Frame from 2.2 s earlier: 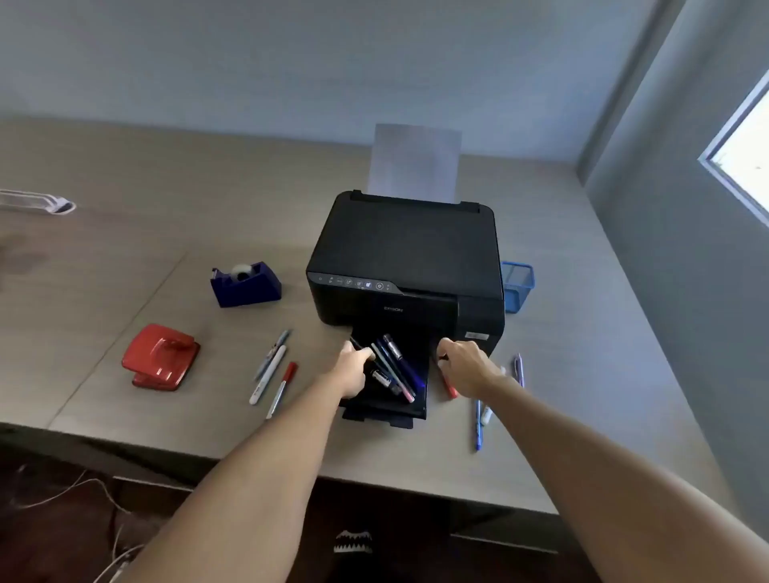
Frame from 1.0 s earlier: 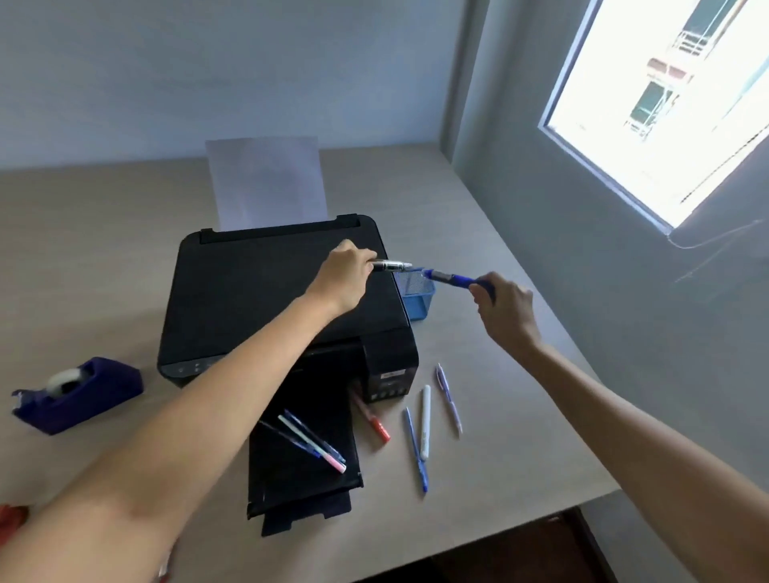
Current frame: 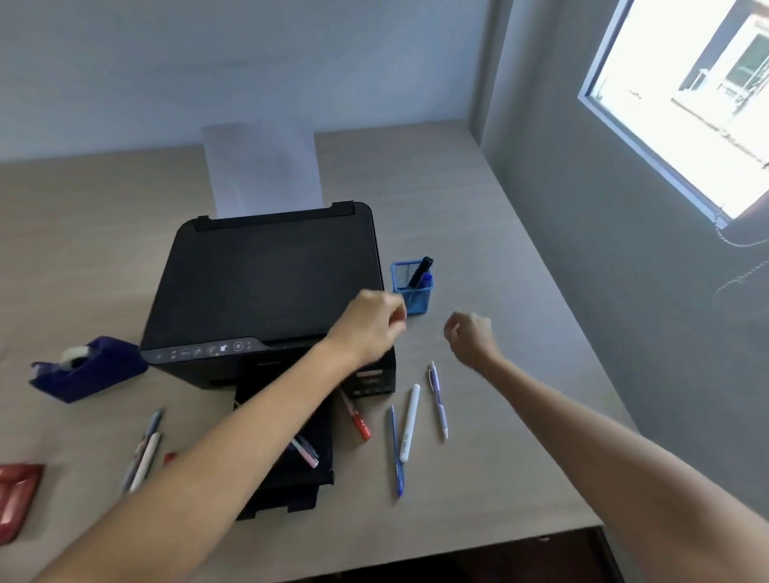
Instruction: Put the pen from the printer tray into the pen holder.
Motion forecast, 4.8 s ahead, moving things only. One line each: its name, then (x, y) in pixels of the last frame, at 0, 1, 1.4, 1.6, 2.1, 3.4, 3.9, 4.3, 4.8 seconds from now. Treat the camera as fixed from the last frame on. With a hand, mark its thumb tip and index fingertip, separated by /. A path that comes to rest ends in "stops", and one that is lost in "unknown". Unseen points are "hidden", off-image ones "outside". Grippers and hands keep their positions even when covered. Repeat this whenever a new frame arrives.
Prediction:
red marker and blue pen bunch: (376, 433) (348, 411) (357, 434) (393, 470) (375, 231) hidden (406, 262) stops
white and purple pen bunch: (424, 411) (432, 418) (475, 396) (487, 350) (461, 252) hidden (423, 276) stops
blue ballpoint pen: (263, 427) (263, 427) (263, 427) (263, 427) (263, 427) (263, 427) (263, 427) (259, 464) (235, 465)
green-pink and blue pen bunch: (304, 450) (304, 450) (304, 450) (304, 450) (304, 450) (304, 450) (304, 450) (304, 450) (274, 419)
left hand: (400, 324)/(400, 324) (364, 414)/(348, 415) (368, 428)/(364, 435) (405, 465)/(408, 472) (395, 245)/(402, 245) (262, 249)/(269, 243) (224, 407)/(236, 409) (248, 434)/(249, 431) (232, 437)/(232, 430)
right hand: (458, 331)/(447, 338) (431, 402)/(428, 397) (469, 384)/(468, 390) (477, 334)/(472, 342) (454, 247)/(457, 246) (348, 228)/(344, 243) (254, 385)/(254, 389) (295, 425)/(305, 416) (285, 436)/(298, 415)

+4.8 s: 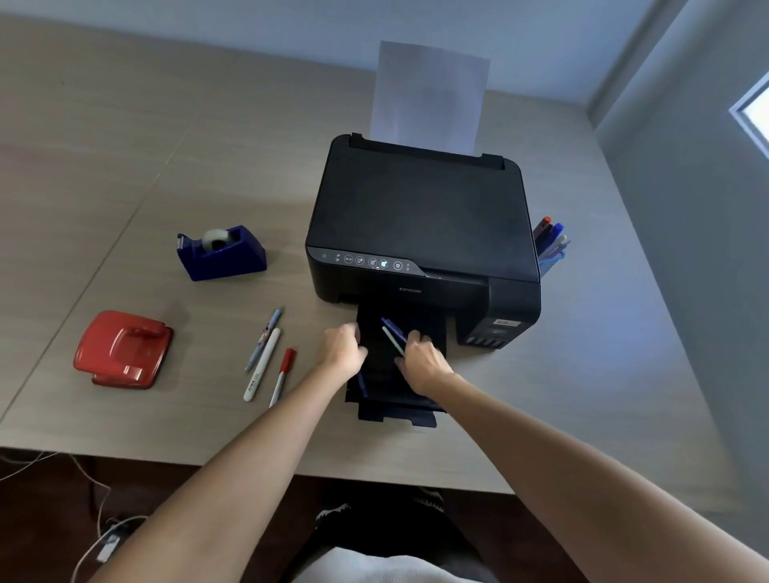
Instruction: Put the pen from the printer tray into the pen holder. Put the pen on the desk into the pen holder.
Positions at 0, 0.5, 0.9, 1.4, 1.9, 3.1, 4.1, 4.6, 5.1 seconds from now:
blue ballpoint pen: (361, 373) (382, 338) (568, 209) (568, 222) (558, 235) hidden hidden hidden hidden
green-pink and blue pen bunch: (398, 341) (468, 271) (641, 211) (586, 232) (580, 242) hidden hidden hidden hidden
white and gray-blue pen bunch: (262, 353) (262, 353) (262, 353) (262, 353) (262, 353) (262, 351) (246, 275) (540, 167) (566, 194)
red-capped white marker: (281, 379) (281, 379) hidden hidden hidden (275, 384) (336, 239) (623, 181) (585, 227)
left hand: (359, 347)/(355, 342) (382, 329)/(393, 330) (553, 213)/(555, 209) (551, 227)/(556, 226) (547, 196)/(543, 191) (247, 342)/(242, 339) (259, 256)/(257, 273) (541, 158)/(552, 154) (575, 184)/(566, 198)
right hand: (405, 359)/(415, 344) (460, 284)/(471, 283) (619, 203)/(609, 212) (572, 228)/(568, 232) (579, 196)/(570, 199) (287, 365)/(294, 366) (333, 223)/(346, 222) (641, 171)/(646, 160) (596, 216)/(589, 212)

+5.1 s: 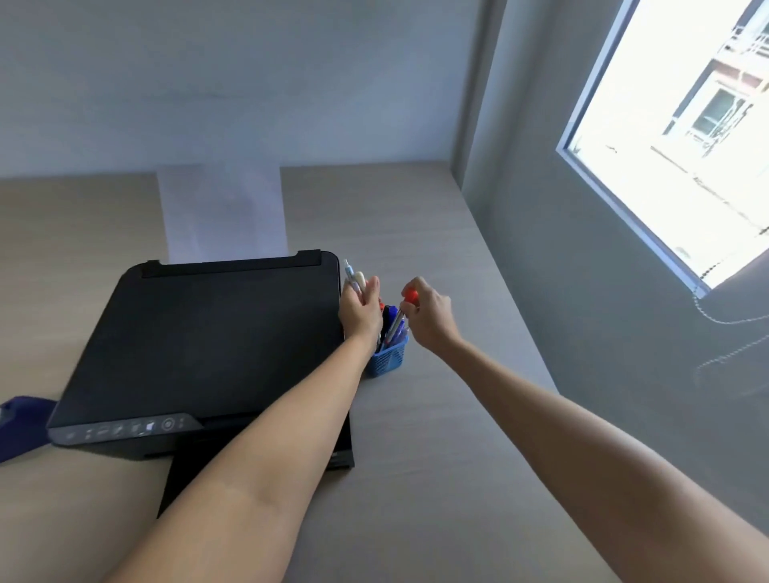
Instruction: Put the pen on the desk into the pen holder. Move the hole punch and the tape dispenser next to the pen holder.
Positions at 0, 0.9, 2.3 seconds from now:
white and gray-blue pen bunch: (359, 292) (366, 308) (366, 308)
left hand: (375, 276)/(373, 290) (369, 321)/(360, 334) (18, 311)/(53, 320)
right hand: (410, 301)/(406, 297) (420, 322)/(412, 333) (205, 282)/(194, 298)

